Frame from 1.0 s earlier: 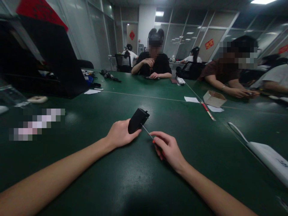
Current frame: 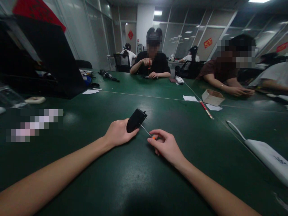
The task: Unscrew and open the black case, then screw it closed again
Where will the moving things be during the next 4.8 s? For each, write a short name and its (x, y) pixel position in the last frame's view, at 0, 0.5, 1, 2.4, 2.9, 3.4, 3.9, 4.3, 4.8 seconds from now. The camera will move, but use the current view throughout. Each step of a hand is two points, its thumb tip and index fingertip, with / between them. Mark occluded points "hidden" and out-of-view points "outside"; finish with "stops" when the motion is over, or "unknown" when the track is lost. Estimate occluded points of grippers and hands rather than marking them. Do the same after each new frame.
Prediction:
orange and black screwdriver: (154, 139) (153, 139) (158, 136) (160, 135) (166, 125) (171, 125) (173, 130) (170, 126) (164, 127)
black case body with circuit board: (135, 121) (135, 121) (136, 121) (142, 139) (140, 135) stops
flat black case lid: (140, 122) (140, 123) (138, 121) (142, 136) (140, 131) stops
left hand: (137, 129)/(132, 127) (138, 130)/(132, 127) (141, 127)/(139, 130) (144, 140)/(144, 131) (142, 136)/(142, 128) stops
right hand: (148, 138)/(148, 135) (146, 141)/(146, 135) (147, 139)/(147, 135) (155, 135)/(154, 127) (169, 120)/(170, 119) (179, 117)/(180, 115) (180, 126)/(183, 123) (175, 117)/(177, 120) (169, 121)/(170, 122)

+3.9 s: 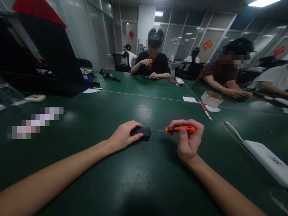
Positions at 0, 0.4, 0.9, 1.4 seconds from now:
orange and black screwdriver: (174, 129) (171, 126) (165, 127) (157, 134)
right hand: (181, 126)/(184, 123) (175, 117)/(178, 120) (169, 120)/(170, 122) (156, 135)/(154, 135)

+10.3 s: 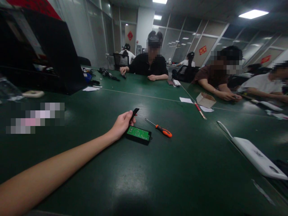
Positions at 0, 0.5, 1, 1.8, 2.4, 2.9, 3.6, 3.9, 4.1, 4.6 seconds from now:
black case body with circuit board: (139, 135) (139, 135) (139, 135) (139, 135) (139, 135) (139, 135) (139, 135) (139, 135) (139, 135) (149, 128)
flat black case lid: (134, 115) (133, 116) (133, 115) (134, 115) (134, 114) (134, 115) (133, 115) (131, 114) (129, 112) (134, 115)
left hand: (133, 110)/(138, 116) (133, 110)/(137, 116) (132, 110)/(137, 116) (133, 110)/(137, 116) (133, 110)/(137, 116) (133, 110)/(137, 117) (133, 110)/(137, 116) (129, 107)/(136, 112) (127, 105)/(134, 109) (131, 108)/(139, 111)

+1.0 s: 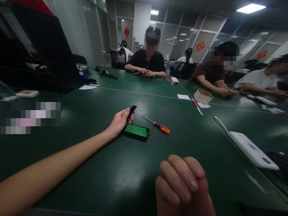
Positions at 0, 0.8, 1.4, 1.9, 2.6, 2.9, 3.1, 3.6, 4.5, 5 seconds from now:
black case body with circuit board: (136, 132) (136, 132) (136, 132) (136, 132) (136, 132) (136, 132) (136, 132) (147, 125) stops
flat black case lid: (131, 112) (131, 112) (131, 112) (131, 112) (131, 112) (129, 111) (126, 109) (131, 113) (139, 123) (141, 122)
left hand: (130, 108)/(135, 114) (130, 107)/(135, 114) (130, 107)/(135, 114) (130, 107)/(135, 114) (130, 107)/(135, 114) (127, 104)/(134, 110) (124, 102)/(131, 106) (128, 105)/(136, 108) (142, 125)/(143, 119) (144, 126)/(144, 118)

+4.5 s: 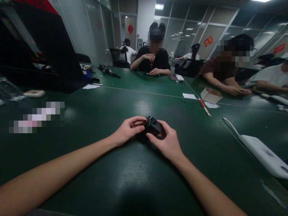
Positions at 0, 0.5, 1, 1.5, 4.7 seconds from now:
black case body with circuit board: (152, 128) (152, 126) (153, 122) (153, 130) (146, 135)
flat black case lid: (142, 124) (144, 124) (152, 116) (153, 128) (147, 135)
left hand: (145, 127)/(146, 120) (147, 128)/(147, 120) (142, 119)/(148, 117) (145, 124)/(149, 121) (149, 141)/(152, 129)
right hand: (148, 133)/(152, 122) (147, 133)/(153, 120) (155, 125)/(159, 116) (150, 128)/(154, 120) (179, 106)/(176, 97)

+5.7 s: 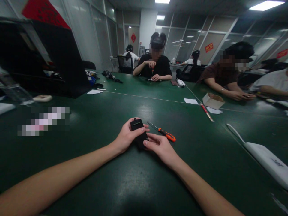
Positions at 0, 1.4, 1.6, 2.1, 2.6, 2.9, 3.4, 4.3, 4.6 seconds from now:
orange and black screwdriver: (163, 132) (163, 132) (162, 131) (156, 134) (155, 134) (155, 136) (156, 137) (153, 138) (153, 137)
black case body with circuit board: (139, 133) (140, 124) (136, 118) (131, 114) (131, 114) (133, 117) stops
flat black case lid: (140, 132) (140, 124) (136, 118) (132, 114) (133, 114) (136, 116) stops
left hand: (145, 128)/(140, 120) (146, 136)/(148, 126) (142, 128)/(141, 120) (139, 124)/(134, 117) (139, 124)/(134, 118) (139, 125)/(135, 116) stops
right hand: (143, 142)/(140, 135) (151, 135)/(146, 136) (160, 133)/(161, 128) (154, 135)/(152, 132) (154, 136)/(151, 131) (154, 132)/(150, 134) (153, 136)/(149, 134) (150, 137)/(149, 132) (150, 136)/(149, 137)

